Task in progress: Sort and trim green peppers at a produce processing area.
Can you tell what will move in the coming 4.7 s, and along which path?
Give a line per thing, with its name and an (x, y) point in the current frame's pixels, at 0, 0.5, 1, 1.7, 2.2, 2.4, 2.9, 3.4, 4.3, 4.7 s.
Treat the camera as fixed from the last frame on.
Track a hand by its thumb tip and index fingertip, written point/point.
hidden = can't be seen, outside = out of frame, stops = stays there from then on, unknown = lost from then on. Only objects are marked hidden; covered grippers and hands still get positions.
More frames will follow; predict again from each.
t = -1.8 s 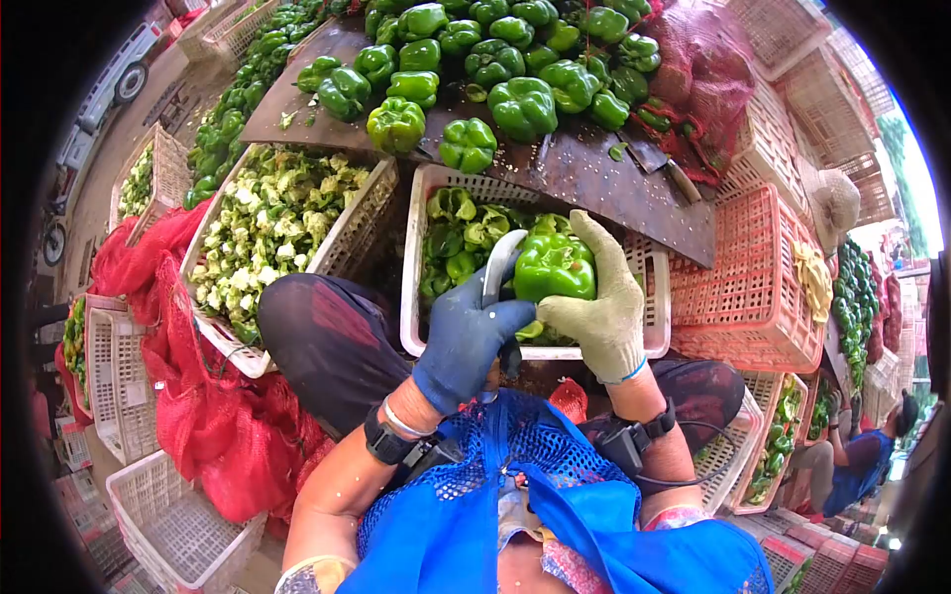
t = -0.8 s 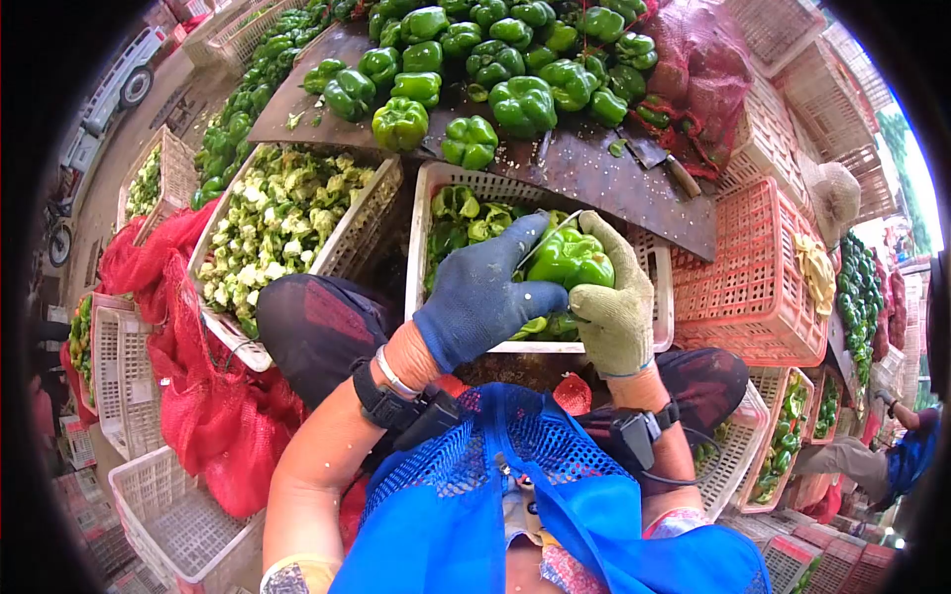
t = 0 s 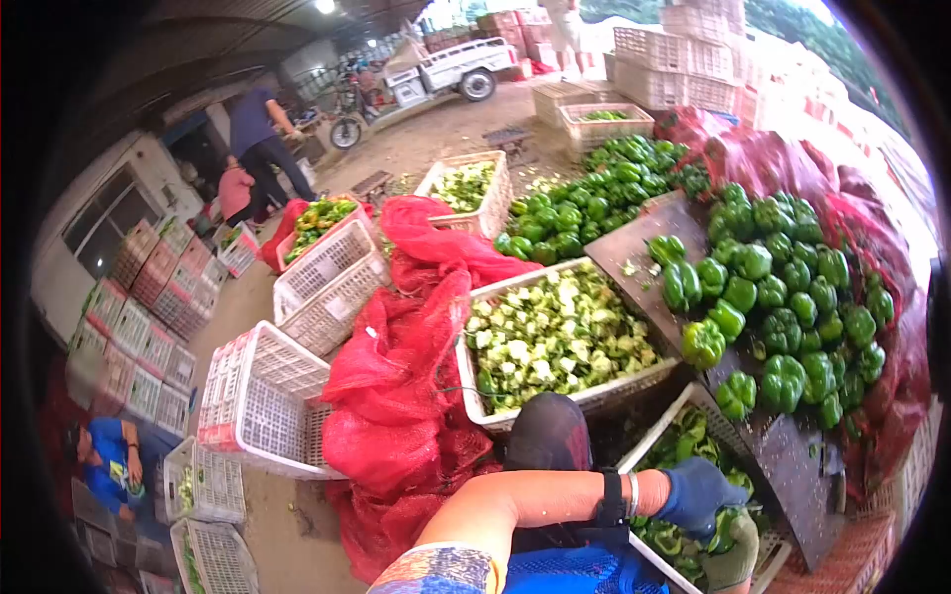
curved knife with wooden handle: (718, 472) (720, 479) (715, 431) (702, 369) (742, 434) (754, 483) (750, 533) (737, 504) (761, 472) (769, 460)
green bell pepper: (724, 529) (707, 516) (741, 483) hidden hidden hidden hidden hidden hidden hidden
large green bell pepper: (782, 383) (782, 383) (782, 383) (780, 384) (773, 466) (776, 511) (793, 525) (780, 497) (803, 451) (789, 452)
left hand: (704, 531)/(739, 501) (708, 495)/(710, 481) (588, 251)/(588, 249) (722, 378)/(718, 374) (750, 473)/(767, 427) (749, 528)/(775, 472) (747, 557)/(739, 554) (740, 515)/(736, 509) (774, 474)/(765, 476) (763, 471)/(752, 474)
right hand: (726, 513)/(720, 488) (731, 504)/(711, 498) (735, 506)/(759, 480) (788, 375)/(798, 370) (769, 508)/(818, 448) (744, 542)/(829, 489) (786, 541)/(839, 519) (799, 502)/(820, 487) (791, 463)/(831, 440) (803, 455)/(824, 438)

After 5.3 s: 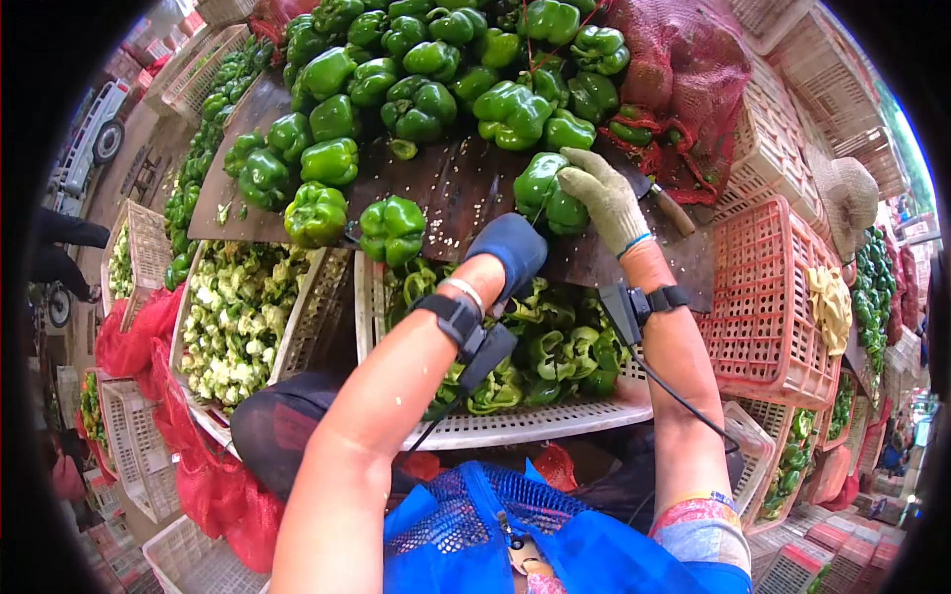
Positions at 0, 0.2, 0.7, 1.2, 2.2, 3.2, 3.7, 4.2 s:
curved knife with wooden handle: (538, 217) (525, 213) (490, 202) (522, 256) (323, 352) (358, 357) (451, 424) (486, 373)
large green bell pepper: (551, 193) (548, 186) (565, 196) (592, 262) (499, 343) (520, 335) (508, 426) (493, 399)
left hand: (536, 244)/(529, 251) (536, 253)/(526, 257) (541, 243)/(541, 253) (529, 283)/(531, 292) (336, 342)/(352, 327) (383, 371)/(387, 356) (503, 478)/(511, 402) (493, 434)/(487, 376)
right hand: (565, 176)/(567, 152) (541, 224)/(573, 149) (577, 208)/(591, 171) (661, 285)/(631, 237) (503, 367)/(520, 319) (525, 342)/(526, 332) (541, 430)/(523, 380) (496, 428)/(506, 363)

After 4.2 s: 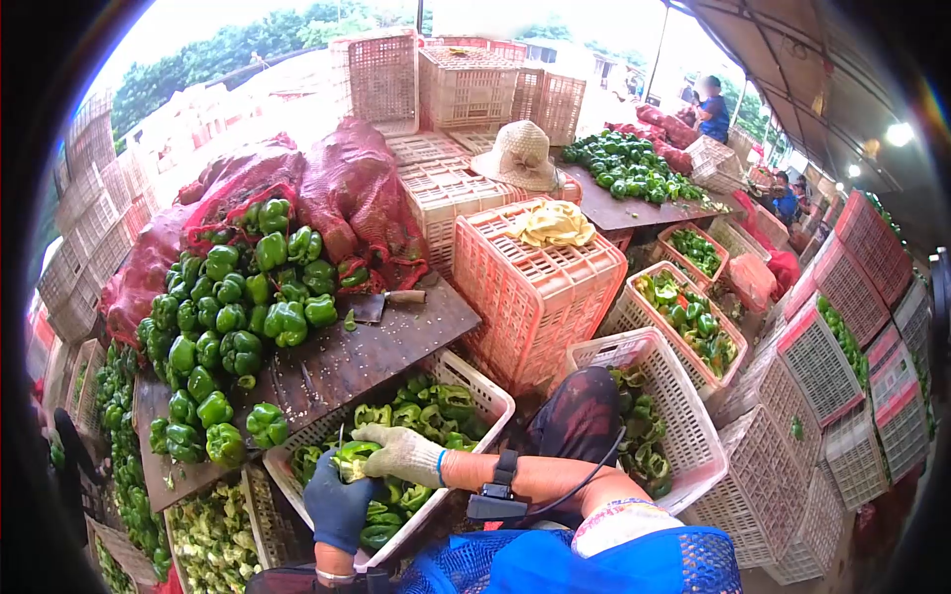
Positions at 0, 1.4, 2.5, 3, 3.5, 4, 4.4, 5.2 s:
curved knife with wooden handle: (339, 445) hidden (308, 503) (363, 488) (327, 498) (342, 529) (313, 476) (322, 462)
small green bell pepper: (267, 425) (267, 425) (357, 452) (365, 404) (375, 463) (372, 473) (346, 457) (370, 479)
left hand: (371, 477)/(344, 450) (235, 513)/(213, 513) (318, 497)/(324, 474) (380, 502)/(372, 486) (368, 513)/(331, 455) (359, 510)/(332, 468) (338, 479)/(325, 451) (337, 473)/(325, 470)
right hand: (367, 471)/(352, 439) (325, 466)/(309, 445) (362, 493)/(326, 419) (360, 444)/(350, 377) (375, 505)/(343, 436) (376, 461)/(353, 455) (344, 478)/(320, 445) (351, 478)/(339, 465)

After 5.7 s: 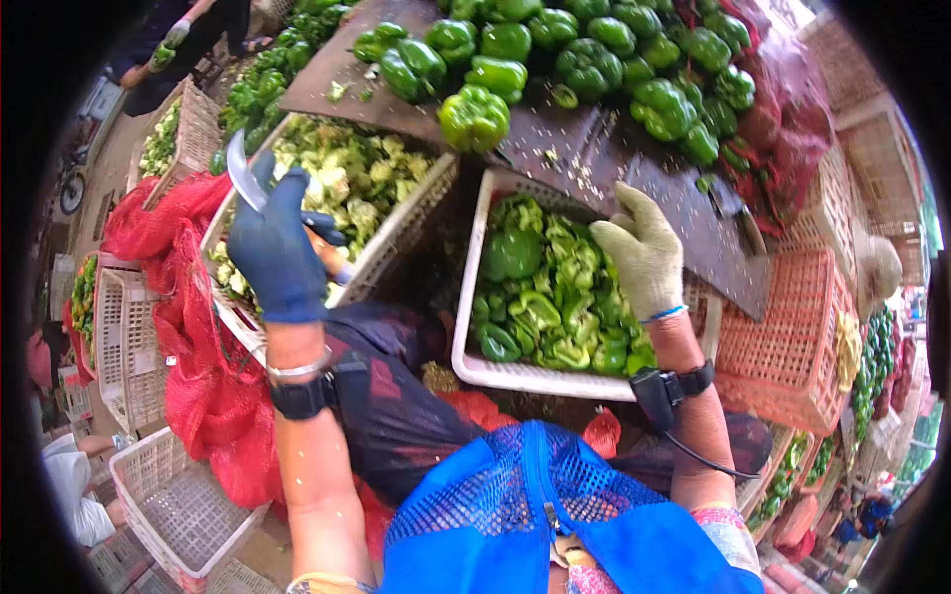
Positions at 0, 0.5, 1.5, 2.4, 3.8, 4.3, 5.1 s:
curved knife with wooden handle: (267, 208) (358, 189) (622, 435) hidden (589, 323) (615, 367) (576, 283)
light green bell pepper: (474, 119) (474, 111) (696, 361) (614, 334) (635, 329) (663, 323) (643, 371)
left hand: (299, 175)/(280, 154) (375, 151)/(383, 143) (689, 407)/(685, 295) (587, 361)/(599, 340) (621, 354)/(618, 294) (598, 375)/(624, 324) (585, 322)/(593, 298)
right hand: (596, 228)/(618, 193) (462, 131)/(479, 84) (661, 419)/(764, 328) (716, 315)/(731, 291) (653, 346)/(665, 285) (714, 334)/(673, 310) (685, 382)/(636, 352)

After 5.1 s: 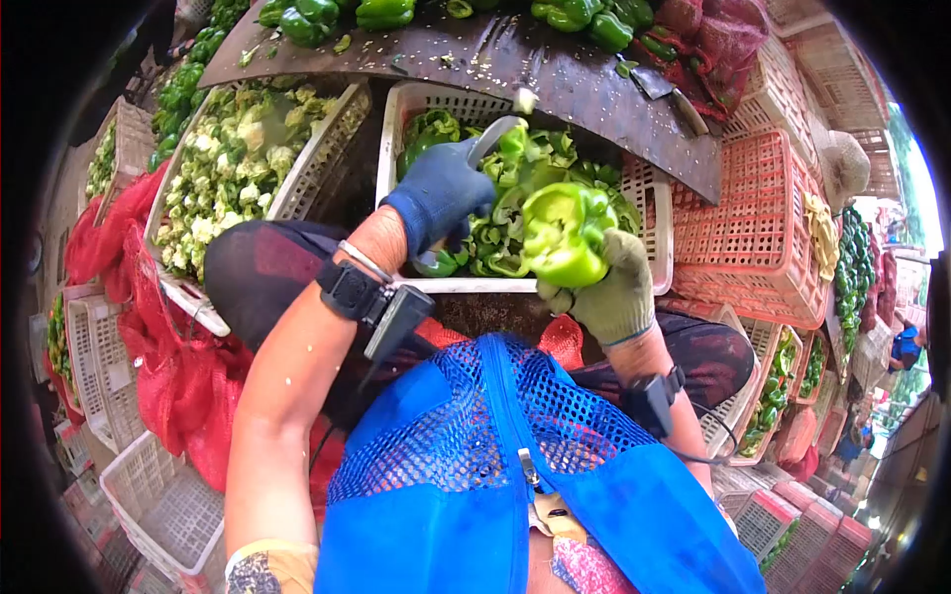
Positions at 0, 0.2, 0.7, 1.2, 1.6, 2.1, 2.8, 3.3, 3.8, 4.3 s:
curved knife with wooden handle: (475, 156) (479, 166) (520, 185) (516, 209) (464, 134) (110, 132) (254, 58) (322, 34) (384, 20) (464, 40)
light green bell pepper: (568, 233) (593, 203) (568, 211) (524, 256) (614, 211) hidden hidden hidden hidden hidden
large green bell pepper with stem: (565, 10) (565, 10) (565, 10) (565, 10) (565, 10) (565, 10) (565, 10) (565, 10) outside outside
left hand: (490, 191)/(501, 172) (500, 190)/(496, 190) (569, 234)/(569, 225) (510, 207)/(500, 190) (496, 187)/(503, 170) (150, 90)/(154, 76) (279, 21)/(293, 26) (351, 7)/(362, 12) (419, 6)/(433, 25) (473, 5)/(493, 36)
right hand: (616, 229)/(554, 213) (631, 204)/(590, 190) (567, 255)/(602, 168) (512, 281)/(509, 230) (636, 244)/(609, 178) (796, 324)/(814, 308) (511, 198)/(513, 182) (542, 206)/(553, 161) (552, 5)/outside outside

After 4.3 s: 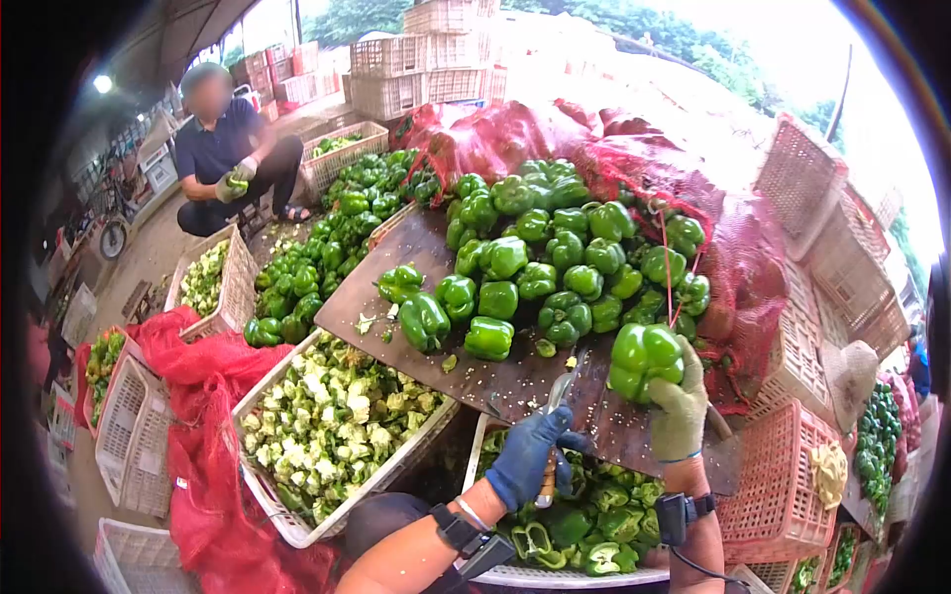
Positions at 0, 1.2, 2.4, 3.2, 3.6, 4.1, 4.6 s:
curved knife with wooden handle: (551, 431) (584, 529) (547, 519) (551, 527) (579, 525) hidden hidden
large green bell pepper with stem: (646, 362) (613, 524) (593, 520) (584, 517) (593, 505) (617, 510) (620, 511)
red string: (669, 282) (656, 444) (645, 440) (639, 418) (638, 420) (636, 434) (634, 436)
left hand: (563, 409)/(571, 418) (618, 535)/(619, 499) (577, 531)/(576, 498) (558, 544)/(547, 547) (582, 545)/(565, 544) (616, 543)/(608, 479) (626, 539)/(612, 487)
right hand: (655, 383)/(672, 335) (634, 544)/(644, 507) (625, 521)/(621, 481) (610, 519)/(614, 478) (606, 519)/(633, 476) (650, 521)/(638, 478) (639, 528)/(618, 493)

